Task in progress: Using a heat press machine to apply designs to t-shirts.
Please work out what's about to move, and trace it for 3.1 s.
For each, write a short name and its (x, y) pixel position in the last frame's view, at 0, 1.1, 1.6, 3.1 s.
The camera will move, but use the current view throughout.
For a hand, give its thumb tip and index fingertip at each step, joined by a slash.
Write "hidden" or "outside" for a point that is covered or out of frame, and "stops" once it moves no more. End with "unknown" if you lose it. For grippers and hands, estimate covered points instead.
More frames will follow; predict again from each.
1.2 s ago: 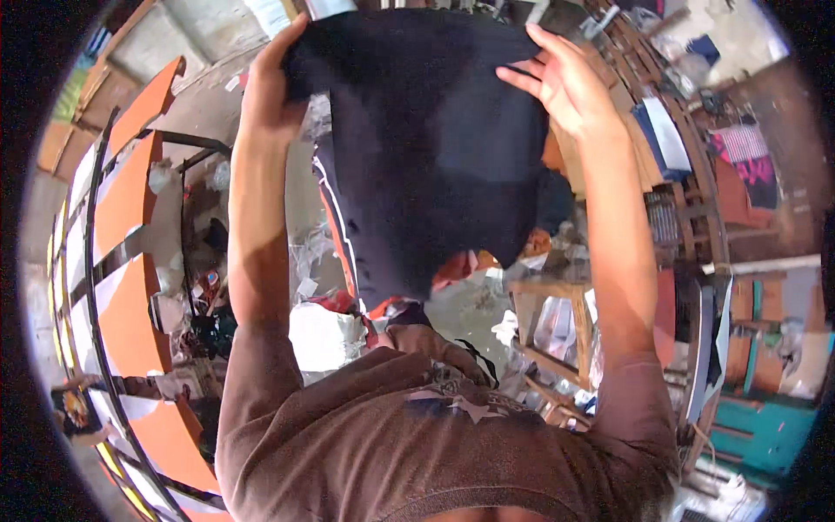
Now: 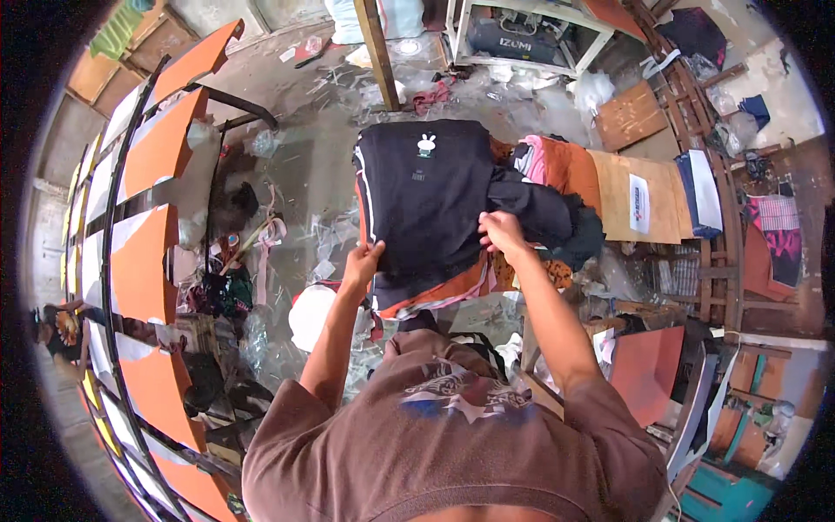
black t-shirt with white bunny print: (425, 209) (448, 189) stops
dark navy t-shirt piece: (538, 211) (640, 274) (620, 354) (651, 425)
left hand: (381, 244)/(382, 251) (389, 262)/(378, 253) (640, 319)/(641, 313) (664, 419)/(666, 420)
right hand: (481, 213)/(486, 215) (694, 246)/(688, 237) (689, 370)/(680, 365) (643, 456)/(661, 447)

